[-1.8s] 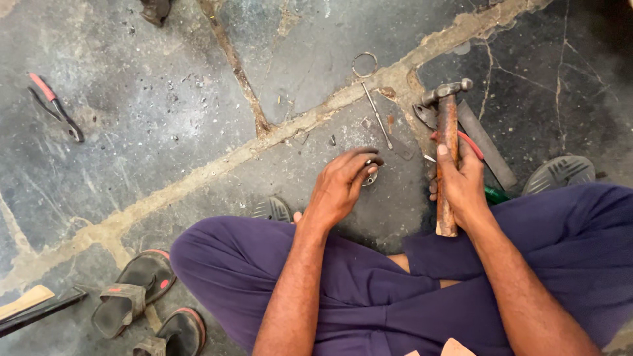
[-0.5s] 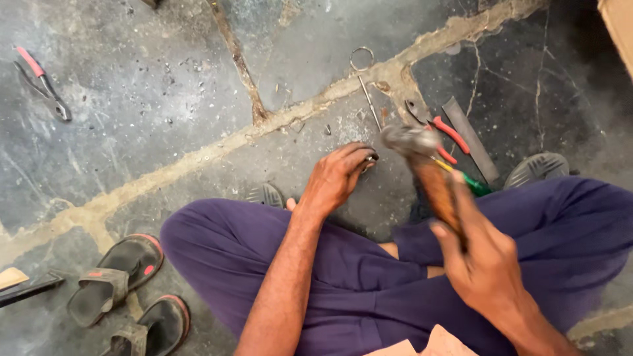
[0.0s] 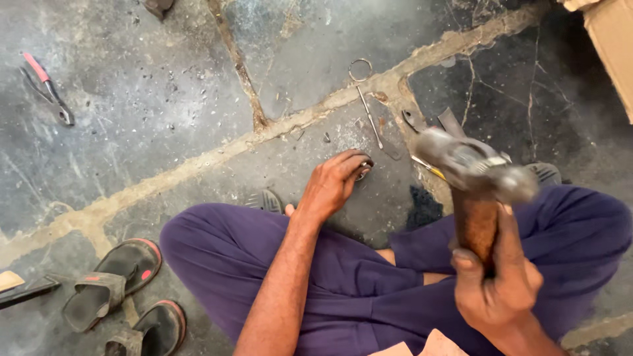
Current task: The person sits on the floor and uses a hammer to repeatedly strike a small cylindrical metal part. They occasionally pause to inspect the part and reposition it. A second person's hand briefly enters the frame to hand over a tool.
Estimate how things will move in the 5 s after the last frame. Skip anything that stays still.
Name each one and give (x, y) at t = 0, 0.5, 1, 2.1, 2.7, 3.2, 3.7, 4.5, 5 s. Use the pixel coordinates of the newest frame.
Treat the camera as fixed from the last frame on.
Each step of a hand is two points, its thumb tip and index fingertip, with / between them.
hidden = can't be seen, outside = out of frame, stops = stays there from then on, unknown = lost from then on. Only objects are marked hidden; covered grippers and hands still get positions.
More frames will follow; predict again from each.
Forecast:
ball-peen hammer with wooden handle: (475, 208) (449, 118) (443, 126) (407, 136) (409, 141) stops
cylindrical metal housing: (362, 171) (353, 169) (348, 166) (342, 154) (387, 179) (381, 185) (364, 191) (364, 193) (369, 193)
thin metal punch rod: (366, 164) (343, 154) (329, 151) (313, 138) (362, 167) (412, 196) (386, 204) (379, 199) (376, 196)
left hand: (363, 168)/(366, 159) (337, 148)/(343, 143) (360, 177)/(330, 154) (324, 140)/(337, 133) (389, 194)/(384, 170) (393, 197)/(379, 163) (382, 195)/(370, 171) (387, 193)/(372, 177) (379, 194)/(373, 180)
right hand: (449, 234)/(481, 191) (443, 153)/(462, 117) (433, 140)/(440, 121) (406, 159)/(422, 134) (387, 187)/(391, 171) (433, 202)/(445, 199) (397, 217)/(408, 211) (395, 215)/(402, 204) (401, 208)/(399, 194)

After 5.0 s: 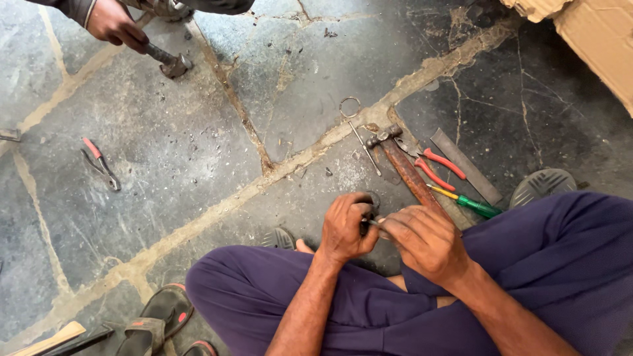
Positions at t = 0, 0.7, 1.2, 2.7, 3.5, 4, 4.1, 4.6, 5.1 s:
ball-peen hammer with wooden handle: (402, 166) (398, 155) (440, 231) (411, 160) (398, 174) stops
cylindrical metal housing: (366, 220) (357, 201) (354, 193) (357, 179) (341, 174) stops
coil spool with yellow band: hidden hidden hidden (285, 227) (296, 219) (327, 193) (330, 192) (352, 195) (357, 198)
thin metal punch rod: (373, 222) (363, 206) (356, 199) (279, 213) (293, 212) (326, 216) stops
left hand: (376, 220)/(366, 207) (364, 200)/(352, 198) (360, 192)/(345, 191) (371, 186)/(331, 168) (306, 216)/(277, 203) (318, 196)/(320, 175) (324, 195)/(323, 173) (365, 208)/(353, 185) (352, 204)/(344, 173)
right hand: (391, 231)/(383, 218) (405, 183)/(413, 157) (441, 262)/(456, 208) (415, 183)/(420, 151) (405, 196)/(416, 162) (360, 232)/(365, 203) (363, 228)/(365, 205) (381, 199)/(380, 179) (381, 205)/(382, 180)

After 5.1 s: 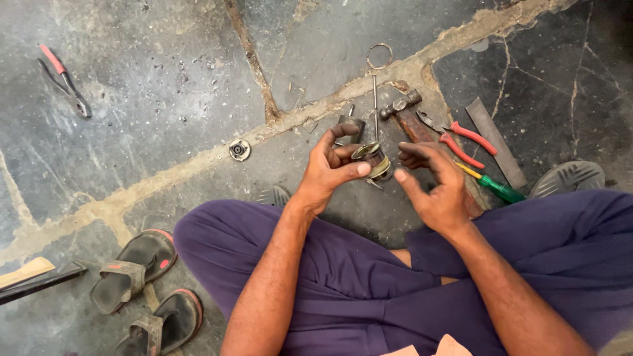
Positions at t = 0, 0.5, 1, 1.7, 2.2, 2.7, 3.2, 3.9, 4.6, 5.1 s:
coil spool with yellow band: (373, 161) (379, 166) (377, 169) (377, 165) (380, 156) (387, 155) (380, 154) (384, 162) (374, 156) (379, 154)
left hand: (365, 166)/(355, 129) (368, 171)/(362, 132) (370, 166)/(359, 136) (364, 154)/(357, 138) (382, 167)/(361, 134) (379, 166)/(380, 141) (386, 173)/(373, 138) (387, 177)/(381, 140) (377, 173)/(376, 134) (380, 172)/(375, 132)
right hand: (396, 171)/(403, 144) (383, 192)/(397, 163) (386, 186)/(398, 162) (375, 190)/(399, 157) (382, 177)/(401, 151) (395, 173)/(407, 152) (401, 169)/(404, 144) (416, 151)/(401, 153) (401, 158)/(413, 136) (398, 165)/(401, 157)

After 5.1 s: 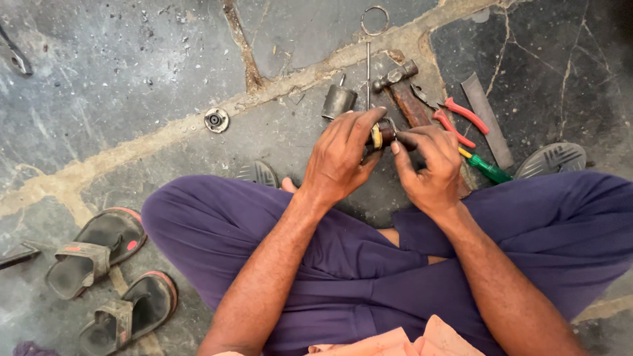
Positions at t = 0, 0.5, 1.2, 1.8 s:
coil spool with yellow band: (381, 133) (380, 134) (365, 139) (362, 130)
left hand: (377, 153)/(379, 109) (382, 153)/(375, 106) (377, 152)/(360, 103) (340, 110)/(356, 103)
right hand: (397, 145)/(401, 137) (403, 134)/(405, 132) (411, 142)/(436, 109) (410, 147)/(436, 111)

